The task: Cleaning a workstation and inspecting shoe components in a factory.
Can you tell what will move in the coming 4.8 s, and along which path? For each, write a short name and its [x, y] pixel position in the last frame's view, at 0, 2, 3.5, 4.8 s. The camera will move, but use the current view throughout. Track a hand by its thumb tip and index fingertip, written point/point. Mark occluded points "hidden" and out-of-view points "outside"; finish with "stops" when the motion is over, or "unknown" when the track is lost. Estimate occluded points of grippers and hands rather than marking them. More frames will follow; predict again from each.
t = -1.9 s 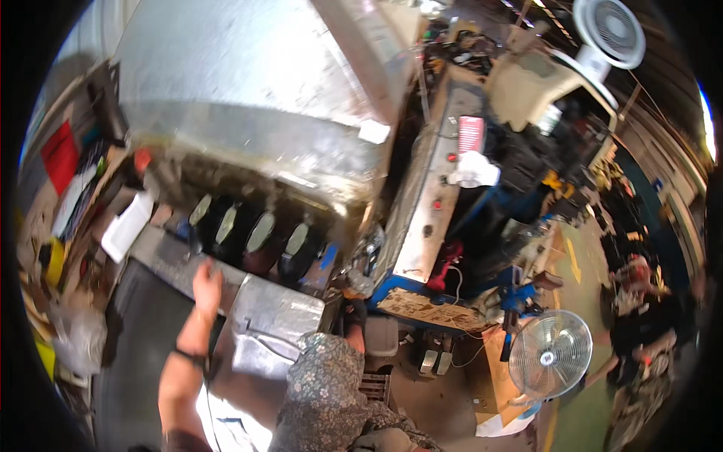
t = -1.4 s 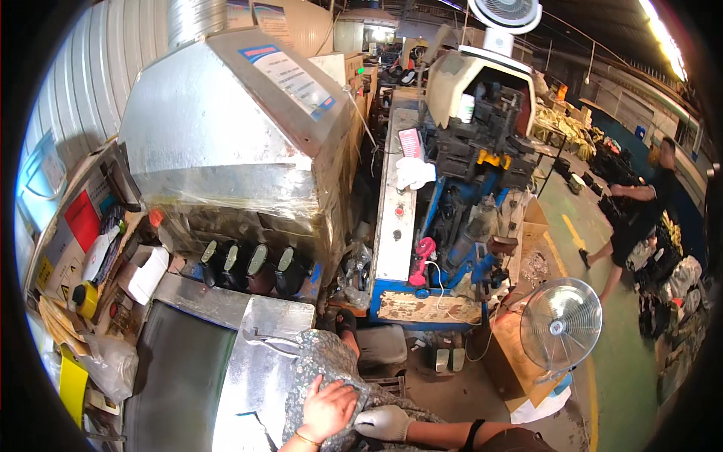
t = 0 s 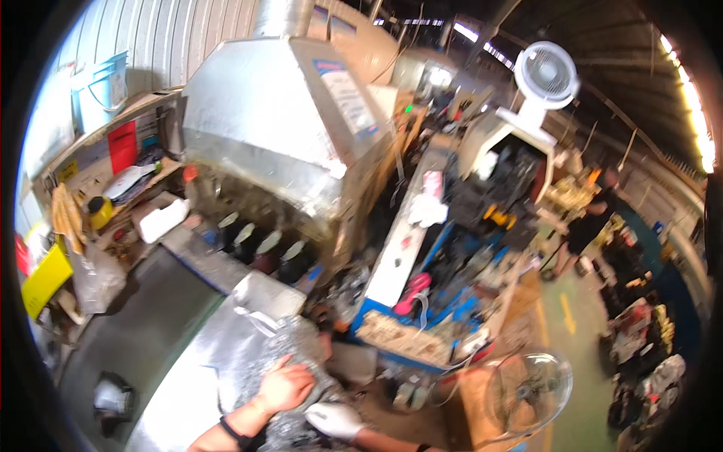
left hand: [312, 386]/[313, 382] outside/[409, 448] [345, 431]/[353, 421] [341, 404]/[338, 402]

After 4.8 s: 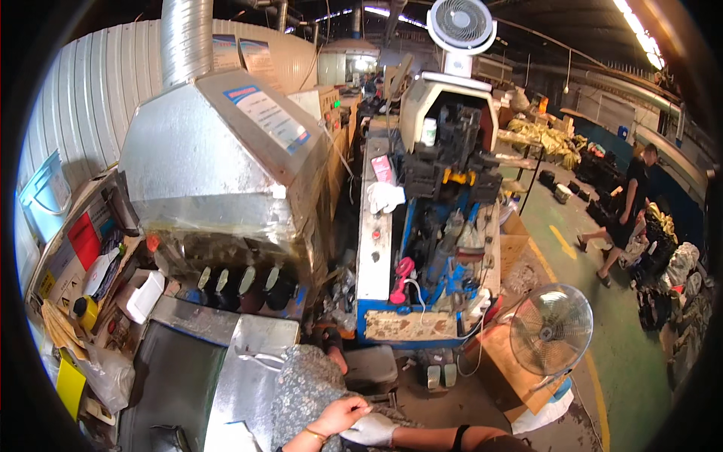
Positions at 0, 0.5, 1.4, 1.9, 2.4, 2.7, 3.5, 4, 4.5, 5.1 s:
black ankle boot on a last: [169, 438] [169, 438] [169, 438] [173, 438] [290, 409] [322, 421] [323, 419] [310, 422] [310, 424] [300, 430]
left hand: [370, 411]/[367, 411] [362, 403]/[364, 404] [201, 446]/[186, 440] outside [270, 435]/[289, 428] [315, 425]/[267, 394] [315, 402]/[297, 375] [283, 409]/[279, 405] [284, 424]/[284, 410] [303, 402]/[292, 382]
right hand: [343, 434]/[338, 427] [342, 429]/[348, 428] [356, 422]/[362, 421] [346, 424]/[352, 423] [293, 407]/[290, 360] [325, 410]/[325, 393] [341, 412]/[337, 405] [320, 417]/[321, 391] [327, 430]/[330, 396] [300, 395]/[285, 385]

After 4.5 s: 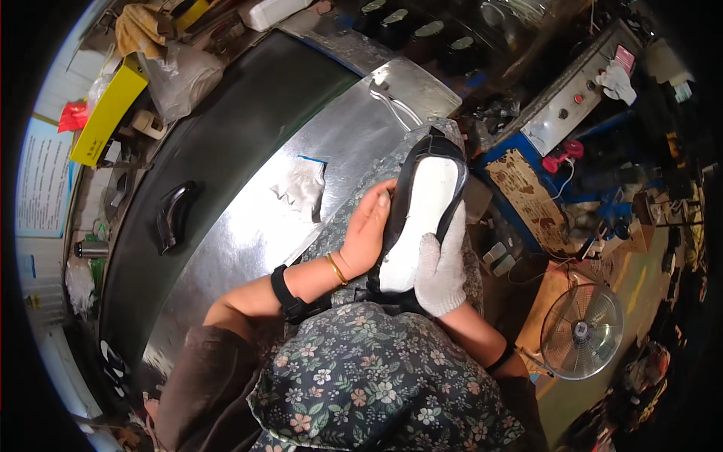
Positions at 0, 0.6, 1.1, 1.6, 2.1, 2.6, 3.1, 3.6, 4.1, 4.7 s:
black ankle boot on a last: [420, 217] [412, 217] [409, 215] [415, 233] [417, 231] [310, 137] [336, 2] [355, 9] stops
black ankle boot on a last: [173, 217] [173, 217] [173, 217] [173, 217] [173, 217] [173, 217] [173, 217] [173, 217] [196, 198] [192, 168]
left hand: [386, 196]/[396, 178] [436, 186]/[438, 154] [417, 186]/[440, 151] [431, 246]/[442, 161] [419, 230]/[429, 149] [282, 134]/[275, 98] [330, 11]/[310, 6] [337, 42]/[325, 34] [179, 190]/[171, 221] [226, 170]/[189, 173]
right hand: [427, 237]/[459, 201] [442, 177]/[431, 152] [449, 195]/[439, 165] [451, 216]/[456, 168] [431, 224]/[456, 166] [392, 216]/[388, 198] [402, 209]/[391, 207] [419, 196]/[404, 186] [417, 194]/[409, 186] [421, 192]/[413, 182]

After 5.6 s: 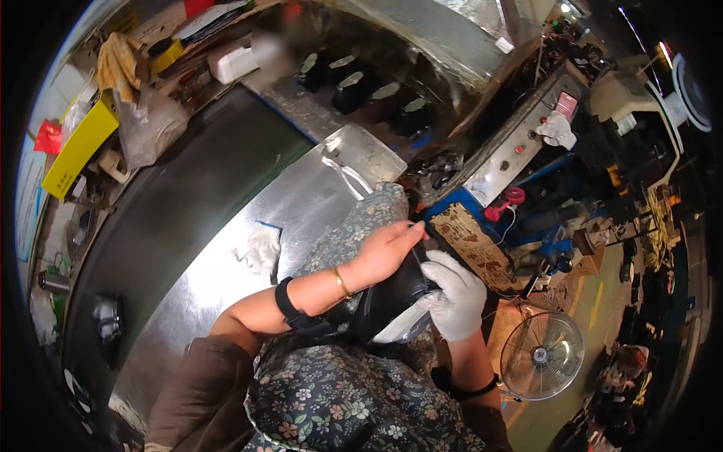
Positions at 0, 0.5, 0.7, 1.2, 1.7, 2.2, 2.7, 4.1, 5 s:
black ankle boot on a last: [395, 296] [401, 278] [391, 290] [384, 284] [367, 276] [378, 281] [375, 299] [270, 146] [313, 92]
left hand: [417, 230]/[421, 242] [425, 234]/[424, 204] [396, 272]/[398, 228] [394, 259]/[395, 218] [354, 239]/[347, 232] [354, 250]/[361, 243] [399, 259]/[403, 237] [245, 127]/[257, 98] [191, 243]/[176, 231]
right hand: [415, 291]/[426, 265] [426, 279]/[418, 269] [441, 267]/[407, 263] [401, 268]/[411, 256] [373, 282]/[400, 249] [384, 295]/[416, 258] [419, 247]/[404, 230] [355, 252]/[354, 245] [359, 249]/[356, 245]

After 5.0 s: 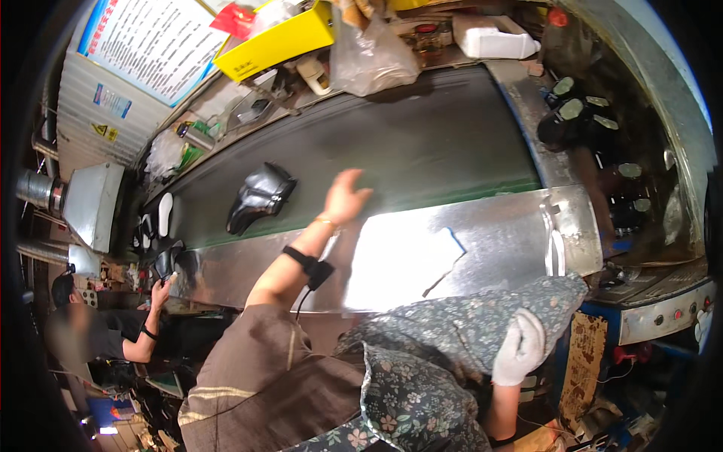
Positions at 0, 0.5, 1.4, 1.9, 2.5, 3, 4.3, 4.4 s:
black ankle boot on a last: [262, 195] [272, 183] [501, 393] [530, 407] [542, 400] [526, 400] [509, 365] [507, 368]
left hand: [366, 193]/[356, 172] [279, 191]/[273, 183] [429, 345]/[480, 309] [512, 394]/[579, 331] [517, 390]/[566, 362] [555, 359]/[578, 318] [502, 297]/[499, 287] [501, 300]/[501, 288]
right hand: [518, 324]/[518, 318] [516, 320]/[517, 313] [599, 362]/[606, 322] [522, 392]/[564, 348] [533, 386]/[560, 367] [535, 400]/[532, 383] [484, 351]/[535, 343] [483, 352]/[534, 346]

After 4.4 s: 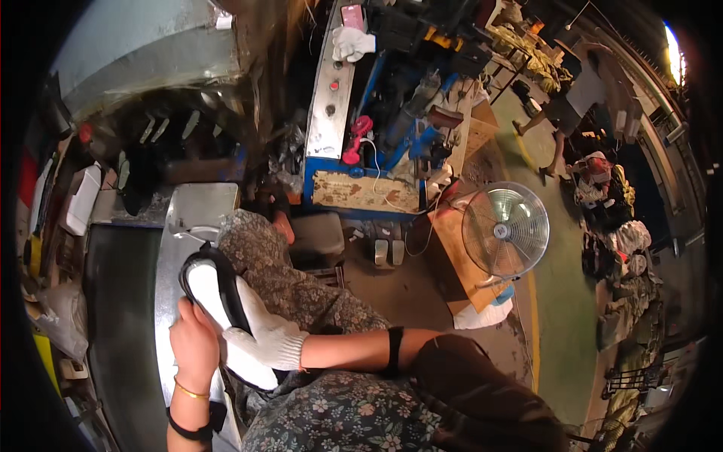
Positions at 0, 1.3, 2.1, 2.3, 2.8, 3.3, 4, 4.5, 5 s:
black ankle boot on a last: [229, 319] [235, 319] [212, 349] [196, 358] [118, 203] [165, 164] stops
left hand: [196, 308]/[190, 304] [229, 293]/[223, 264] [169, 279]/[198, 273] [180, 326]/[169, 312] [126, 191]/[108, 194] [208, 230]/[209, 226] [379, 340]/[386, 336] [387, 354]/[399, 343] [398, 346]/[415, 338]
right hand: [234, 332]/[245, 279] [226, 286]/[212, 278] [236, 366]/[188, 318] [220, 366]/[210, 359] [244, 278]/[240, 275] [231, 290]/[222, 282] [198, 326]/[201, 323] [201, 335]/[203, 331] [210, 356]/[211, 351]

